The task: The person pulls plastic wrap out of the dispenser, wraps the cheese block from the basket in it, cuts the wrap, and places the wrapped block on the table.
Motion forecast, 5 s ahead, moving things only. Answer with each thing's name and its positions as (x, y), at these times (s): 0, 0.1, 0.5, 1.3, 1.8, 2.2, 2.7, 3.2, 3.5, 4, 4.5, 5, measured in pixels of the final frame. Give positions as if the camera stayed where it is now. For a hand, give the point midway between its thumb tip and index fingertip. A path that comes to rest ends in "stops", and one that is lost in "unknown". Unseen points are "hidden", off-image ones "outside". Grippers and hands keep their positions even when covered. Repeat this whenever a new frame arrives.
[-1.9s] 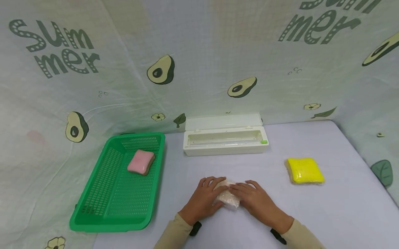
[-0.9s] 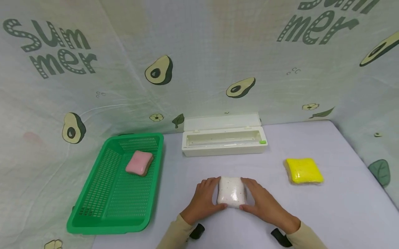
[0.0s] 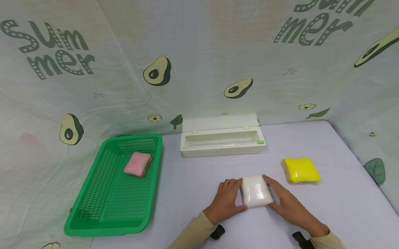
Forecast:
white wrapped cheese block: (256, 191) (261, 190) (276, 190) (316, 211) (328, 212) (314, 201) (326, 207) (320, 207) (333, 201) stops
yellow wrapped cheese block: (301, 171) (301, 171) (301, 171) (301, 171) (301, 171) (303, 170) (311, 170) stops
left hand: (247, 196) (252, 195) (266, 194) (303, 219) (316, 219) (302, 204) (315, 216) (292, 200) (258, 176) (204, 146) stops
right hand: (268, 194) (273, 193) (287, 192) (327, 213) (340, 210) (326, 203) (339, 206) (322, 194) (286, 175) (254, 151) (243, 143) (242, 146)

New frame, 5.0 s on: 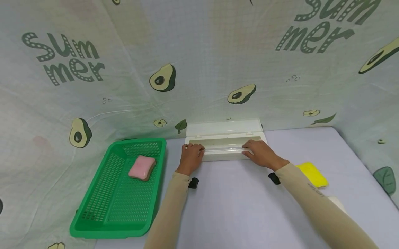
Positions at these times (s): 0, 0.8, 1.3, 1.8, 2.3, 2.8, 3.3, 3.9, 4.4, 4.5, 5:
left hand: (205, 152) (202, 150) (200, 148) (196, 148) (194, 149) (193, 149) (192, 148) (190, 144) (188, 142) (188, 142) (185, 138)
right hand: (245, 151) (249, 147) (252, 146) (255, 145) (258, 147) (261, 146) (264, 143) (268, 139) (271, 136) (272, 136) (276, 133)

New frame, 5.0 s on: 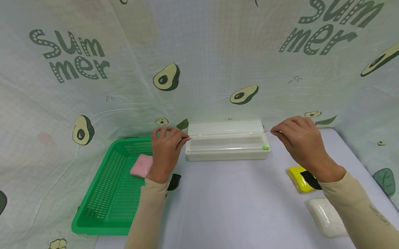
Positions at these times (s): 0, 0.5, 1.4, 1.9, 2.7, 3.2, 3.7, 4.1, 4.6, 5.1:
clear plastic wrap sheet: (229, 141) (230, 139) (231, 136) (232, 134) (236, 157) (233, 194) (231, 195) stops
left hand: (188, 137) (186, 135) (180, 126) (177, 121) (180, 168) (193, 227) (200, 244) (200, 244) (172, 190) (145, 160)
right hand: (278, 133) (283, 128) (293, 119) (300, 116) (315, 167) (289, 231) (277, 244) stops

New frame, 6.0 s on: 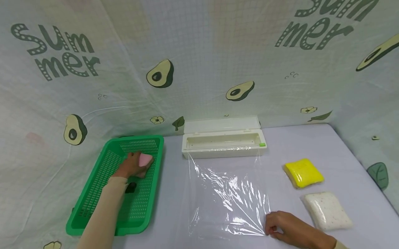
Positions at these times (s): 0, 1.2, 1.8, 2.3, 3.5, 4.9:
pink cheese block: (143, 164) (167, 151) (215, 184) (232, 203) stops
left hand: (142, 160) (167, 154) (216, 189) (237, 208) (210, 232) (196, 214)
right hand: (271, 240) (271, 241) (271, 240) (271, 241) (270, 241) (268, 206)

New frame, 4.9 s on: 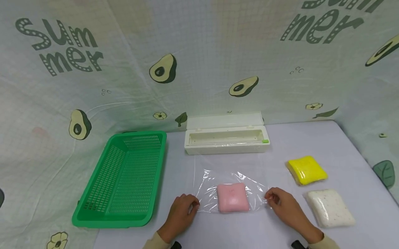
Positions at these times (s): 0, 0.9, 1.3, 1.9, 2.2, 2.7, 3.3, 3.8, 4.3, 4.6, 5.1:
pink cheese block: (233, 198) (231, 197) (232, 198) (231, 193) (230, 187) (229, 178) (226, 171) (226, 166) (227, 165) stops
clear plastic wrap sheet: (231, 183) (229, 179) (228, 178) (228, 175) (228, 174) (228, 170) (227, 168) (227, 165) stops
left hand: (198, 209) (229, 210) (229, 211) (228, 199) (227, 191) (227, 181) (227, 176) (225, 171) (226, 170) (226, 170) (229, 170)
right hand: (270, 203) (241, 205) (241, 203) (240, 202) (239, 194) (238, 177) (235, 174) (234, 170) (234, 169) (233, 170) (261, 148)

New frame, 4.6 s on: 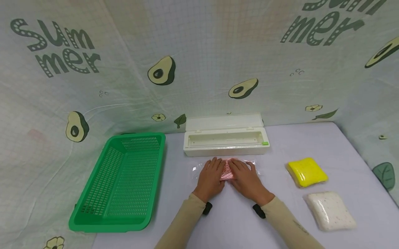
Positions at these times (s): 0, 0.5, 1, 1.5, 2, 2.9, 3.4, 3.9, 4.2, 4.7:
clear plastic wrap sheet: (228, 168) (228, 168) (218, 168) stops
small green slide cutter: (266, 143) (266, 143) (266, 143) (266, 143) (265, 143) (261, 144) (259, 144) stops
left hand: (225, 172) (228, 172) (248, 155) (267, 144) (269, 142) (262, 144) (260, 144) stops
right hand: (232, 173) (261, 150) (266, 143) stops

